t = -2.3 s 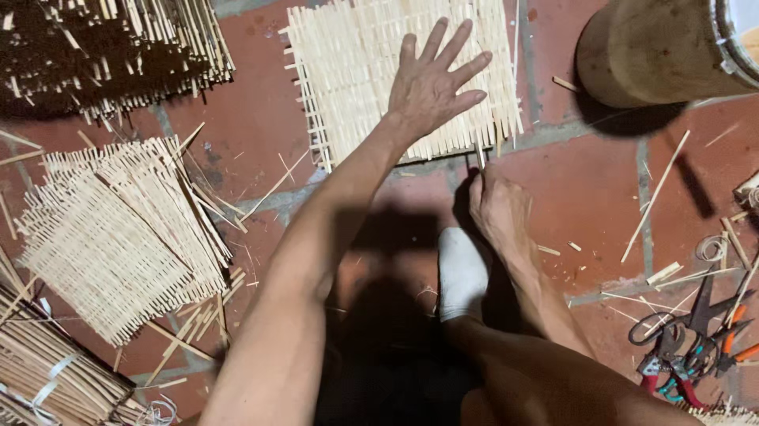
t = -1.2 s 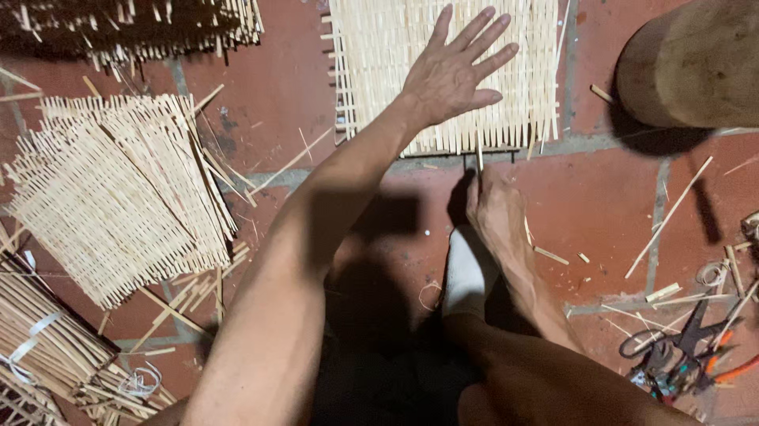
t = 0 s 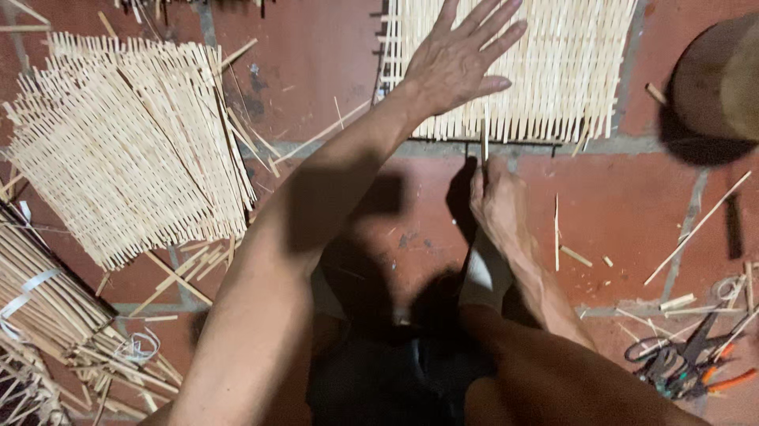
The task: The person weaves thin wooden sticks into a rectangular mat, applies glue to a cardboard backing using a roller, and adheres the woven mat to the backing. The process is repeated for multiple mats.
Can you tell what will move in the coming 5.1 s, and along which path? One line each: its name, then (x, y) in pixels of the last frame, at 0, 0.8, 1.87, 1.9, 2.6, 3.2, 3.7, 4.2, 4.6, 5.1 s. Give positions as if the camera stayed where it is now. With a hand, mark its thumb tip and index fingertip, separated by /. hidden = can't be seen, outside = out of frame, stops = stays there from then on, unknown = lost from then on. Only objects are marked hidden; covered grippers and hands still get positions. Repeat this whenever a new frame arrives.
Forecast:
short flat bamboo stick: (485, 142) (460, 139) (505, 125) (505, 119) (474, 109) (482, 91) (480, 121) (495, 92) (503, 160) (475, 145)
left hand: (507, 86)/(525, 21) (500, 75)/(525, 29) (493, 57)/(518, 25) (492, 54)/(517, 23) (496, 68)/(514, 28) (496, 82)/(515, 26) (496, 80)/(515, 27) (490, 84)/(518, 30) (458, 135)/(512, 33) (437, 133)/(493, 23)
right hand: (480, 169)/(485, 169) (456, 166)/(461, 168) (501, 145)/(494, 143) (511, 136)/(502, 133) (481, 118)/(474, 99) (471, 102)/(484, 96) (467, 115)/(482, 95) (472, 121)/(482, 97) (478, 173)/(491, 155) (471, 166)/(476, 164)

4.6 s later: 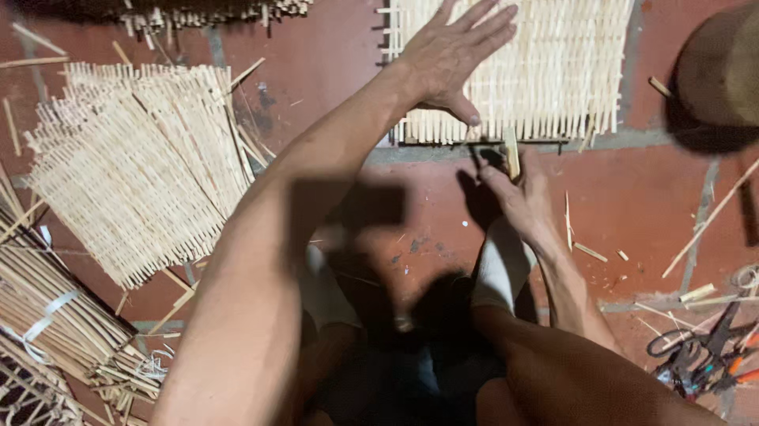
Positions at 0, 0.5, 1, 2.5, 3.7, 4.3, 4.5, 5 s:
short flat bamboo stick: (512, 156) (484, 144) hidden (457, 145) (509, 152) (497, 155) (496, 155) (600, 78)
left hand: (465, 135)/(513, 30) (444, 134)/(494, 21) (438, 140)/(487, 34) (481, 97)/(499, 28) (467, 102)/(485, 56) (526, 85)/(553, 50) (527, 80)/(555, 46) (514, 67)/(521, 8)
right hand: (488, 172)/(500, 153) (480, 165)/(485, 162) (472, 151)/(477, 162) (455, 162)/(463, 170) (506, 166)/(511, 169) (495, 163)/(497, 174) (496, 167)/(495, 175) (597, 65)/(591, 60)

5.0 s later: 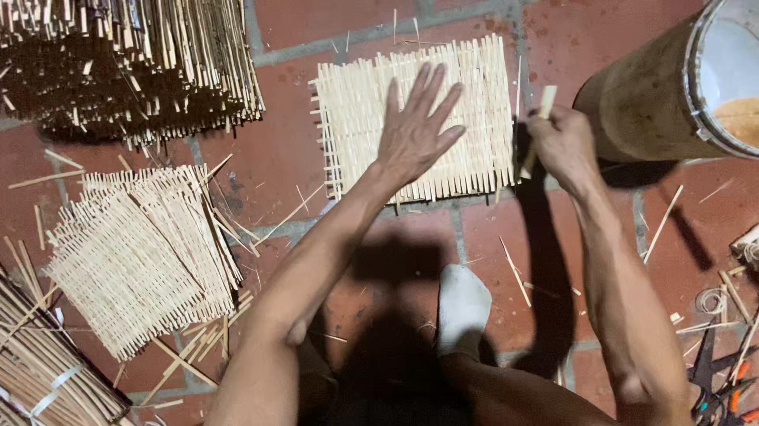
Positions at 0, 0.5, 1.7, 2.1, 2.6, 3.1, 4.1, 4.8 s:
short flat bamboo stick: (538, 130) (531, 161) (481, 38) (447, 49) (445, 37) (435, 45) (392, 46) (407, 48)
left hand: (462, 130)/(459, 85) (443, 181)/(430, 139) (497, 182)/(495, 139) (481, 189)/(470, 139) (488, 183)/(475, 132) (483, 185)/(465, 135) (463, 179)/(442, 132) (473, 180)/(453, 135)
right hand: (532, 120)/(528, 117) (529, 146)/(526, 148) (482, 3)/(483, 14) (444, 35)/(446, 32) (441, 18)/(445, 22) (435, 35)/(431, 33) (387, 33)/(390, 30) (406, 32)/(399, 16)

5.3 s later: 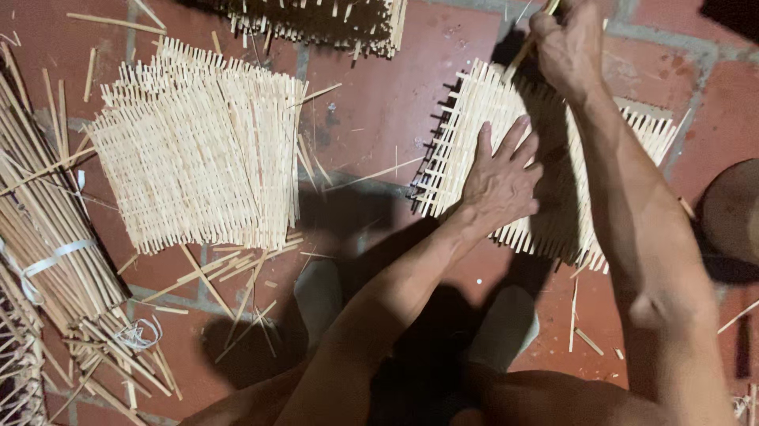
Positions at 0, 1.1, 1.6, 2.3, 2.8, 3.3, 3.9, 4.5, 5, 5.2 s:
short flat bamboo stick: (530, 39) (641, 57) (596, 71) (695, 108) (654, 101) (721, 102) (712, 117) (682, 55) (545, 39) (521, 42)
left hand: (528, 204)/(525, 179) (558, 203)/(562, 144) (541, 203)/(534, 147) (527, 191)/(553, 157) (550, 220)/(548, 172) (555, 205)/(554, 156) (566, 221)/(570, 168) (575, 201)/(577, 141) (525, 200)/(522, 146) (520, 201)/(516, 161)
right hand: (538, 18)/(535, 15) outside/(639, 35) (569, 54)/(567, 49) (648, 65)/(646, 65) (595, 70)/(593, 68) (680, 56)/(670, 58) (650, 68)/(642, 62) (657, 24)/(652, 17) (530, 14)/(529, 9) (516, 21)/(510, 7)

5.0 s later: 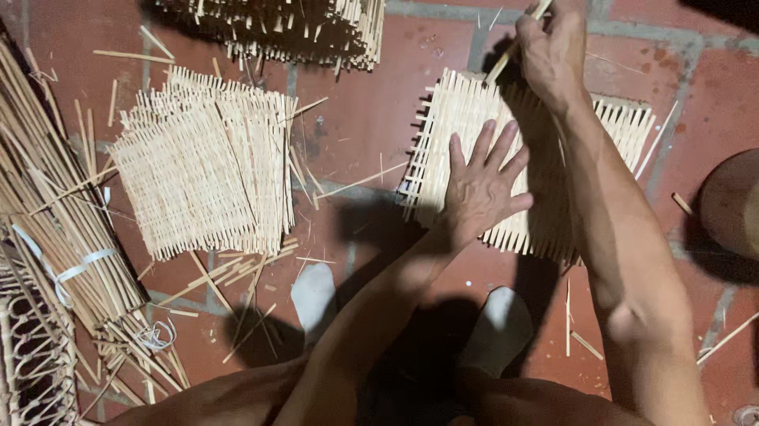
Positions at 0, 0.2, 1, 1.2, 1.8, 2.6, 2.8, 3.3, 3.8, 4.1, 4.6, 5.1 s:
woven stick mat: (528, 166) (528, 166) (539, 158) (546, 159) (273, 139) (283, 178) (269, 175) (278, 200) stops
short flat bamboo stick: (517, 41) (496, 46) (630, 309) (629, 316) (622, 326) stops
left hand: (530, 203)/(524, 149) (525, 204)/(519, 164) (443, 116)/(412, 98) (454, 114)/(452, 105) (201, 125)/(196, 95) (188, 138)/(191, 99) (189, 146)/(188, 116) (203, 149)/(181, 140) (168, 153)/(131, 119) (200, 178)/(193, 134) (283, 222)/(289, 178) (392, 191)/(403, 150)
right hand: (521, 18)/(520, 13) (508, 26)/(502, 13) (606, 271)/(616, 278) (606, 268)/(618, 270) (635, 266)/(626, 277) outside outside outside outside outside outside outside

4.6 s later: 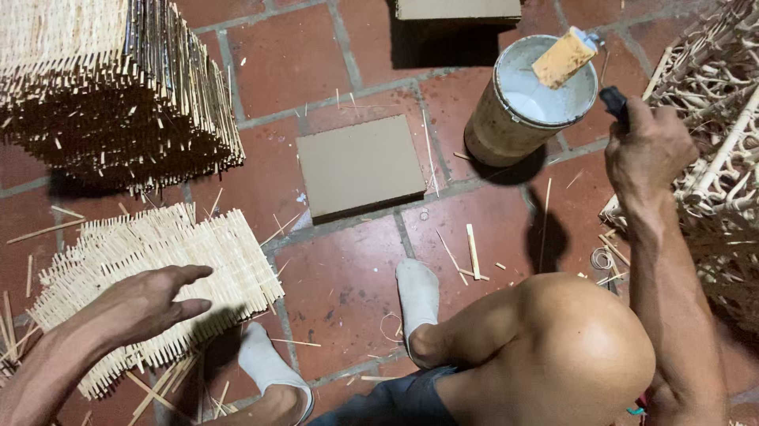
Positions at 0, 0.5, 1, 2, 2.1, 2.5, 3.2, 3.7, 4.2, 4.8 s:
orange glue roller with black handle: (582, 70) (566, 104) (538, 79) (359, 170) (377, 171) (383, 177) (412, 136) (364, 146) (336, 158) (339, 201)
left hand: (206, 306)/(203, 277) (274, 235)/(274, 210) (307, 207)/(303, 199) (334, 229)/(330, 224) (336, 231)/(332, 225) (334, 230)/(330, 225) (333, 228)/(329, 220) (335, 220)/(331, 213) (342, 216)/(339, 213) (300, 222)/(295, 216)
right hand: (622, 124)/(629, 118) (597, 151)/(603, 144) (577, 149)/(574, 147) (417, 163)/(414, 151) (435, 168)/(433, 158) (438, 176)/(434, 164) (434, 177)/(445, 173) (386, 177)/(400, 187) (365, 193)/(380, 197) (386, 199)/(387, 185)

